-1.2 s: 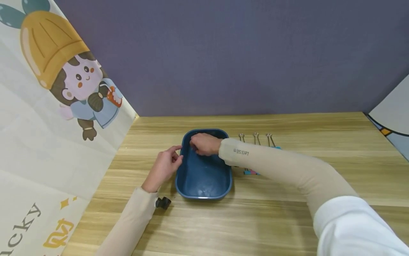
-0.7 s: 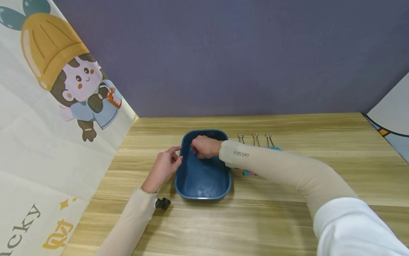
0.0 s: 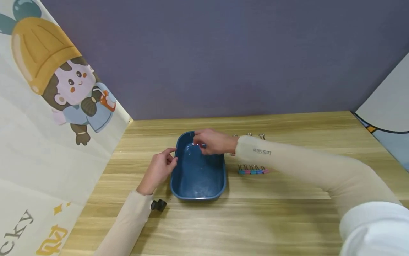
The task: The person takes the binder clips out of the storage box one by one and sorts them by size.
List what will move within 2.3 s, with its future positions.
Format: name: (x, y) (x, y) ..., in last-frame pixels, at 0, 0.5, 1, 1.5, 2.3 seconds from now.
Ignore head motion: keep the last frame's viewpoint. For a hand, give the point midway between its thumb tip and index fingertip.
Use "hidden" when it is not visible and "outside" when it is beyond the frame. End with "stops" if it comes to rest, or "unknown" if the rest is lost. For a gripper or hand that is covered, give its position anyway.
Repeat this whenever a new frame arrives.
small pink binder clip: (201, 144) (221, 142) (247, 145) (257, 154) (274, 169)
right hand: (199, 149) (219, 144) (247, 149) (272, 164) (274, 172)

